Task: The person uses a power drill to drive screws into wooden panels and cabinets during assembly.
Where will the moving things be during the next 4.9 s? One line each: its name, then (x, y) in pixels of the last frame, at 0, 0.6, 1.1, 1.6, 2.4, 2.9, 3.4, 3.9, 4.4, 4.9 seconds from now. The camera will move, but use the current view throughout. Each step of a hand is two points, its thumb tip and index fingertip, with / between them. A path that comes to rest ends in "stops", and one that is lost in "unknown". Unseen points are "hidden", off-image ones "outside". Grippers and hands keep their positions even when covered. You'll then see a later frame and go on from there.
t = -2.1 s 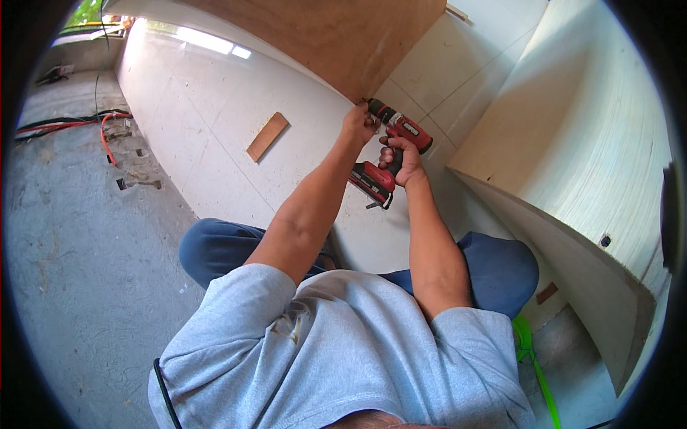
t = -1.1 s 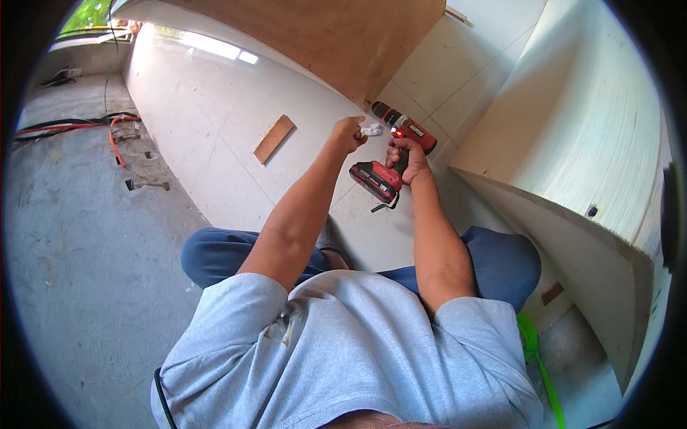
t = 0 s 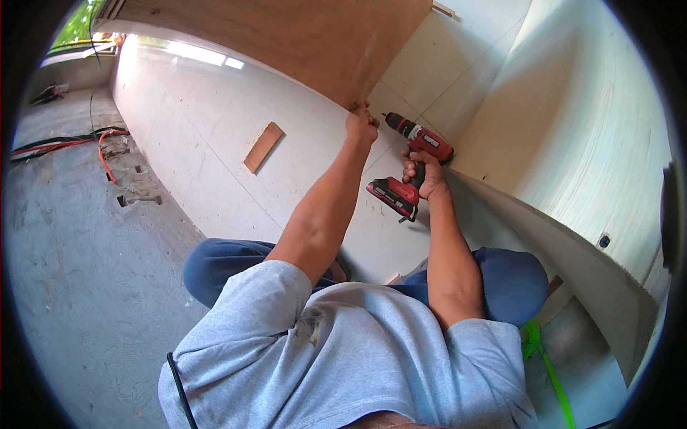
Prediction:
left hand: (359, 99)/(365, 103) (370, 107)/(373, 106) (372, 109)/(374, 106) (370, 105)/(375, 107) (372, 105)/(374, 107) (371, 104)/(374, 106) (371, 105)/(374, 107) (368, 106)/(371, 107) (373, 109)/(379, 112) (360, 118)/(366, 119)

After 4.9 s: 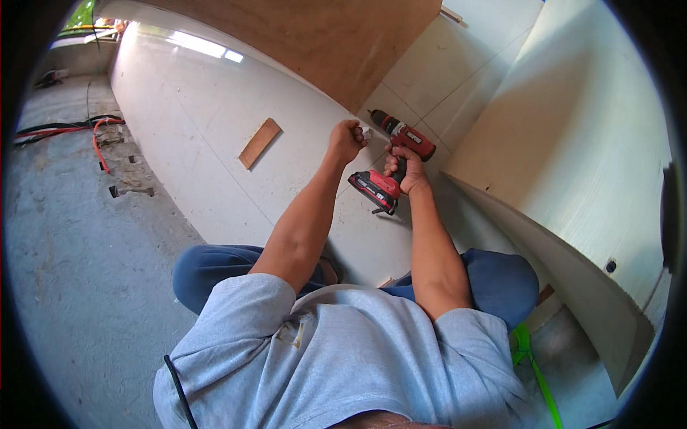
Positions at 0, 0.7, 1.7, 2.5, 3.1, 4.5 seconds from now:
small clear plastic bag of screws: (364, 134) hidden (379, 138) (371, 130) stops
left hand: (355, 119)/(361, 120) (374, 111)/(375, 112) (374, 113)/(374, 114) (365, 118)/(366, 122) (365, 113)/(366, 116) (368, 109)/(371, 113)

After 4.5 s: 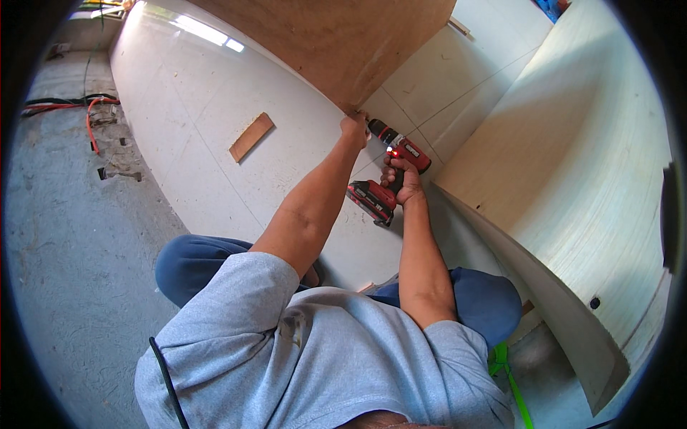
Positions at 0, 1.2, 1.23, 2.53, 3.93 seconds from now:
red and black cordless drill: (401, 150) (408, 140) (406, 140) (401, 141) (418, 122)
left hand: (364, 112)/(367, 116) (353, 119)/(360, 122) (353, 116)/(359, 119) (355, 103)/(354, 110) (376, 90)/(377, 102)
right hand: (395, 161)/(389, 161) (393, 157)/(386, 153) (391, 155)/(384, 152) (389, 156)/(386, 157) (407, 134)/(400, 130)

